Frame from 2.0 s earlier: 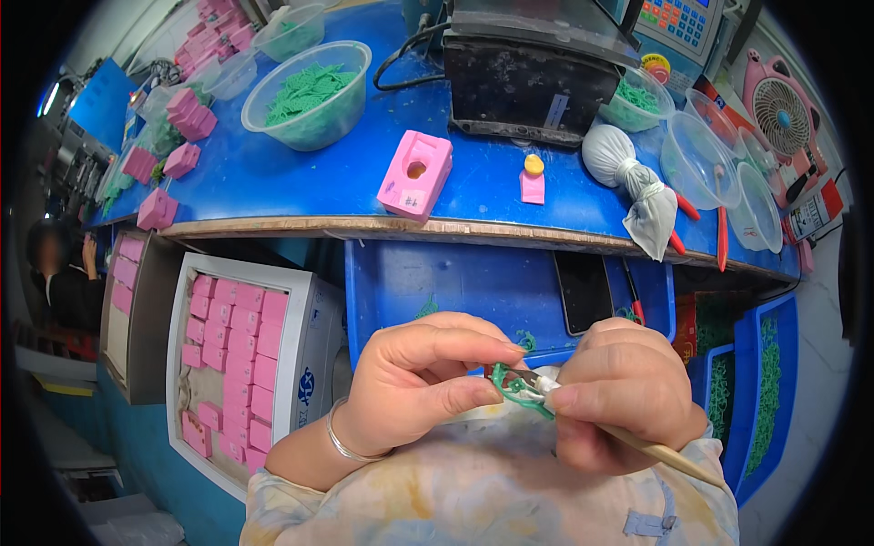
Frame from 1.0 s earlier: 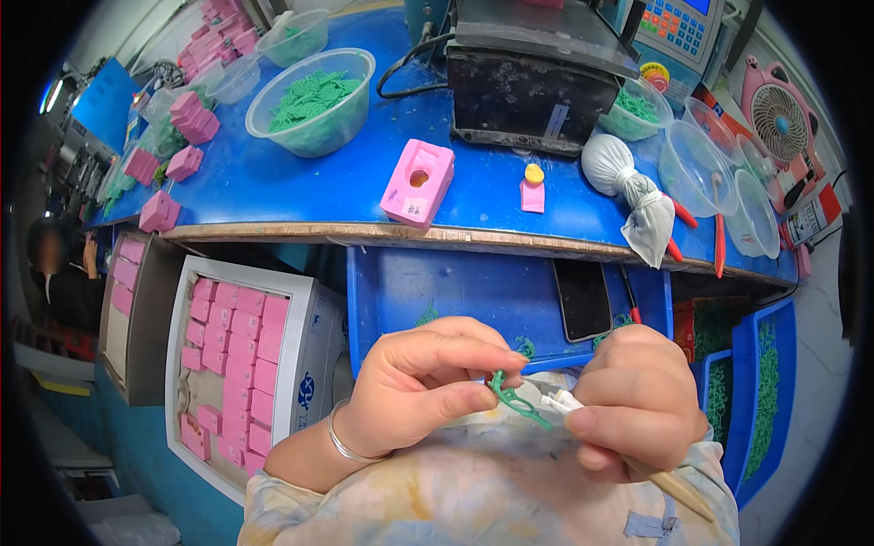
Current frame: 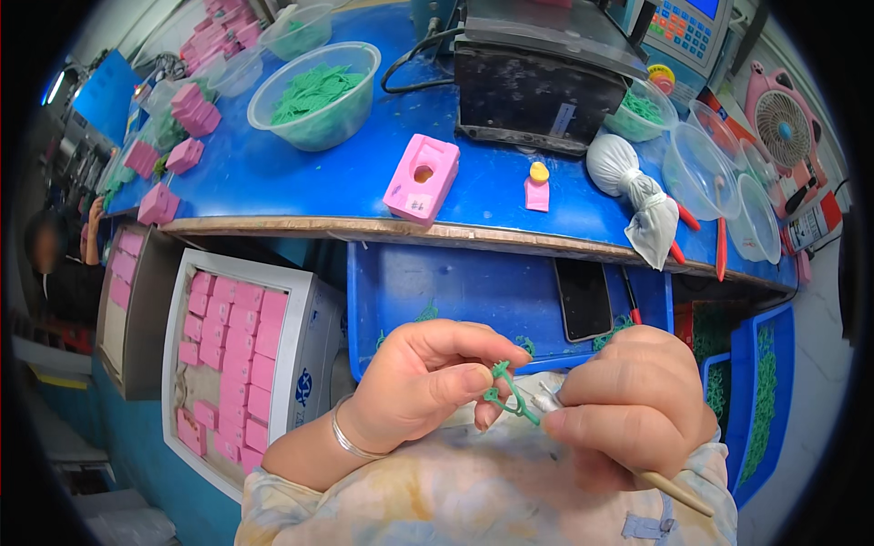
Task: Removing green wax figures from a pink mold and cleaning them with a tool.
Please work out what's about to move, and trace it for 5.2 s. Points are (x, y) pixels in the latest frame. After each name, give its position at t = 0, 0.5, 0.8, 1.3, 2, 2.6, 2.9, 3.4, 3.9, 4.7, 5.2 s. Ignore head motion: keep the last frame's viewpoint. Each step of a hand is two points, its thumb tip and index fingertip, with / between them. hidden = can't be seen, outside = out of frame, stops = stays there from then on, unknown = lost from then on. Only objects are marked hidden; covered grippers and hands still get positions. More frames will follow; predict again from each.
green wax ring: (509, 393) (514, 386) (513, 386) (512, 385) (499, 383) (495, 385) (500, 383) (501, 383) (498, 383) (470, 362) (478, 357)
wooden-handled scalpel: (621, 456) (620, 424) (622, 420) (620, 417) (631, 393) (639, 388) (637, 373) (620, 430) (621, 426) (598, 424) (596, 424)
right hand: (558, 451)/(557, 411) (559, 415)/(556, 392) (559, 409)/(557, 390) (561, 407)/(556, 387) (560, 406)/(553, 378) (556, 392)/(556, 372) (543, 385)/(549, 368) (555, 414)/(553, 398) (554, 411)/(552, 401) (554, 426)/(553, 409) (551, 422)/(550, 401)

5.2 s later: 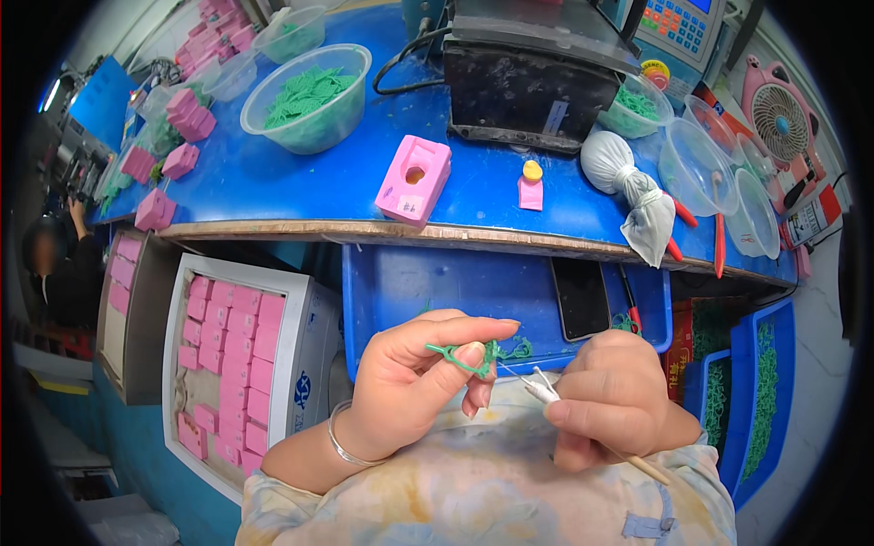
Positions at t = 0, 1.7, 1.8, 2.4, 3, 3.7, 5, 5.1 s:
green wax ring: (470, 359) (467, 383) (466, 384) (473, 388) (467, 368) (467, 350) (468, 327) (468, 333)
wooden-handled scalpel: (590, 426) (604, 414) (604, 416) (596, 428) (587, 428) (569, 425) (579, 190) (578, 198)
left hand: (476, 351)/(510, 326) (474, 381)/(509, 342) (473, 382)/(509, 341) (469, 377)/(505, 336) (471, 379)/(502, 336) (476, 344)/(506, 323) (459, 309)/(504, 336) (459, 313)/(499, 352)
right hand: (544, 424)/(543, 403) (561, 408)/(548, 395) (561, 408)/(548, 395) (546, 424)/(545, 401) (545, 434)/(536, 410) (540, 416)/(533, 398) (575, 245)/(579, 207) (561, 258)/(564, 219)

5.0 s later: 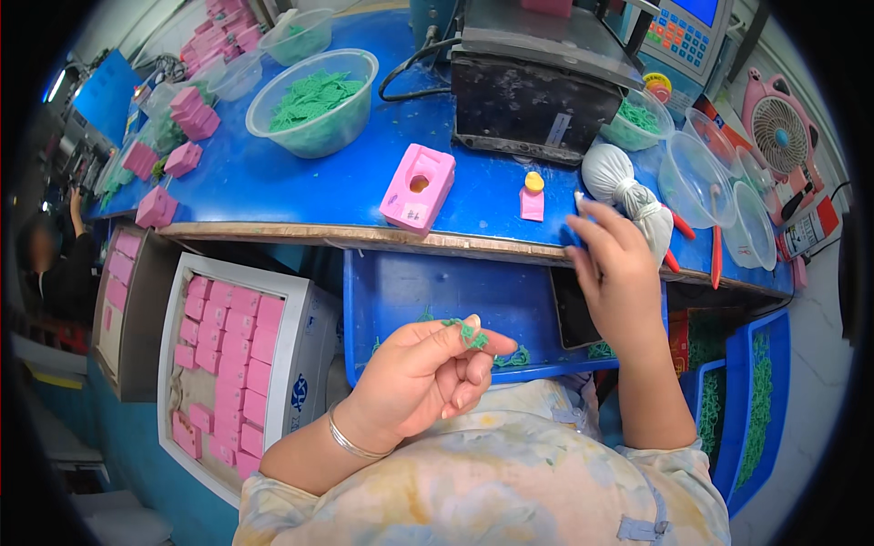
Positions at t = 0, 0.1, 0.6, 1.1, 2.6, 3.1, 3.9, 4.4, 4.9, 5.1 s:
green wax ring: (468, 334) (469, 340) (470, 396) (454, 398) hidden hidden hidden hidden hidden hidden
pink rubber mold: (418, 188) (418, 188) (418, 188) (418, 188) (463, 262) (408, 294) (442, 299) (457, 298) (445, 305) (452, 305)
pink and yellow mold insert: (533, 197) (533, 197) (533, 197) (533, 197) (533, 197) (533, 197) (533, 197) (533, 197) (482, 211) (466, 286)
white cloth powder pouch: (624, 190) (624, 190) (624, 190) (624, 190) (624, 190) (624, 190) (524, 249) (611, 177) (630, 195) (630, 195)
left hand: (461, 316)/(503, 343) (460, 320)/(499, 359) (490, 372)/(446, 425) (465, 379)/(419, 444) (515, 306)/(498, 224) (417, 275)/(433, 250) (402, 229)/(458, 235) (473, 300)/(465, 269) (426, 308)/(441, 262) (413, 311)/(431, 261)
right hand: (574, 255)/(579, 218) (561, 268)/(565, 229) (507, 368)/(480, 336) (488, 390)/(488, 368) (533, 350)/(548, 277) (465, 411)/(459, 362) (546, 296)/(531, 255) (627, 205)/(623, 167) (498, 236)/(504, 216) (501, 296)/(505, 275)

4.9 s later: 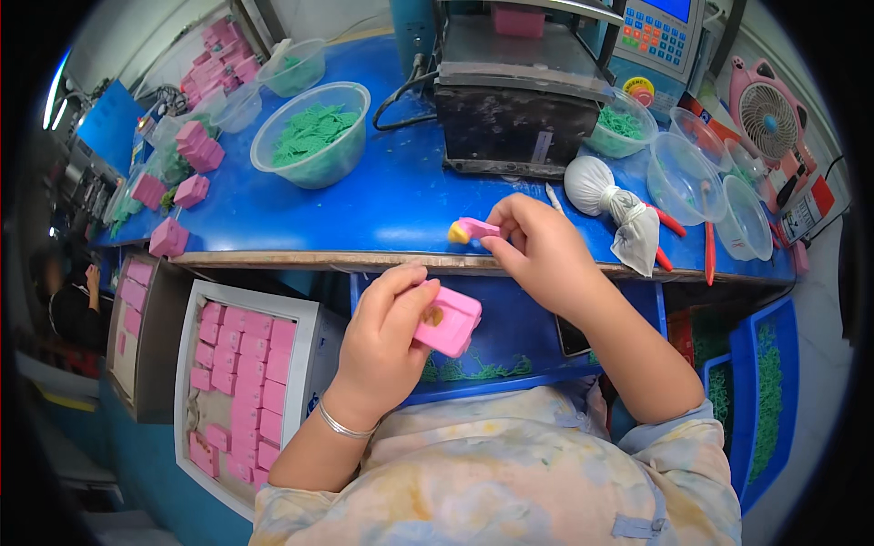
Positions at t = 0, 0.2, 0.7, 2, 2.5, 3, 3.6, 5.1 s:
pink rubber mold: (445, 321) (450, 320) (471, 356) (472, 361) (486, 336) (489, 343) (479, 358) (506, 328)
pink and yellow mold insert: (472, 231) (457, 302) hidden (469, 347) (485, 328) (485, 330) (480, 342) hidden
left hand: (427, 324)/(436, 281) (414, 327)/(426, 281) (458, 354)/(465, 313) (470, 328)/(471, 306) (473, 332)/(471, 294) (479, 345)/(468, 304) (474, 330)/(477, 300) (507, 382)/(497, 265)
right hand: (490, 252)/(495, 233) (493, 309)/(493, 289) (469, 353)/(491, 312) (466, 375)/(471, 358) (498, 322)/(494, 292) (489, 334)/(483, 301) (476, 361)/(475, 347) (534, 267)/(477, 286)

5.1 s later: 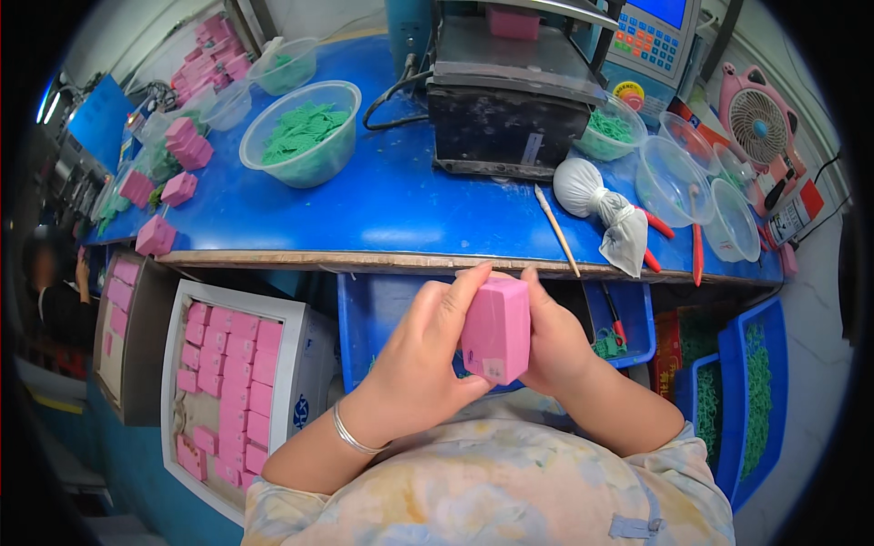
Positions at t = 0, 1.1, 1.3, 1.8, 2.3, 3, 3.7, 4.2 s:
pink rubber mold: (496, 328) (302, 254) (443, 248) (429, 225) (473, 318) (527, 46) hidden hidden
clear plastic plate: (515, 63) (527, 176) (480, 318) (449, 319) (479, 333) (531, 104) (506, 68) (513, 66)
pink rubber mold: (513, 25) (542, 83) (498, 237) (452, 215) (406, 195) (412, 199) stops
left hand: (497, 382)/(487, 264) (394, 301)/(267, 183) (468, 316)/(437, 159) (447, 280)/(425, 181) (468, 373)/(486, 371) (431, 229)/(393, 169) (425, 229)/(389, 169) (424, 226)/(387, 158)
right hand: (524, 267)/(466, 285) (594, 246)/(533, 202) (535, 338)/(480, 295) (500, 382)/(456, 334) (499, 396)/(466, 349) (621, 119)/(544, 104) (578, 75)/(551, 117) (572, 75)/(553, 116)

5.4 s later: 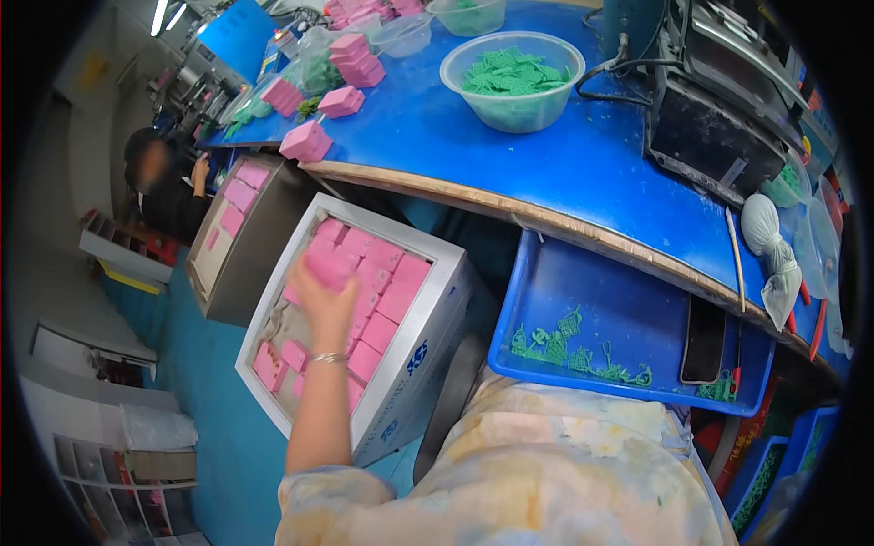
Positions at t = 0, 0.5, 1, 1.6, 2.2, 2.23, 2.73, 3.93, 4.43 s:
pink rubber mold: (329, 266) (313, 323) stops
pink rubber mold: (294, 355) (301, 328) (309, 302) (605, 351) (603, 352) (604, 351) (603, 323) (592, 318) (604, 352)
pink and yellow mold insert: hidden hidden hidden hidden (653, 362) (653, 360) (718, 246) (734, 250) (734, 250)
green wax ring: hidden hidden hidden hidden hidden hidden (618, 326) (594, 282) (626, 351)
left hand: (348, 277)/(305, 257) (299, 340)/(283, 324) (320, 316)/(302, 306) (627, 386)/(649, 326) (627, 397)/(635, 325) (628, 396)/(634, 322) (614, 359)/(618, 282) (532, 227)/(610, 289) (563, 256)/(626, 283)

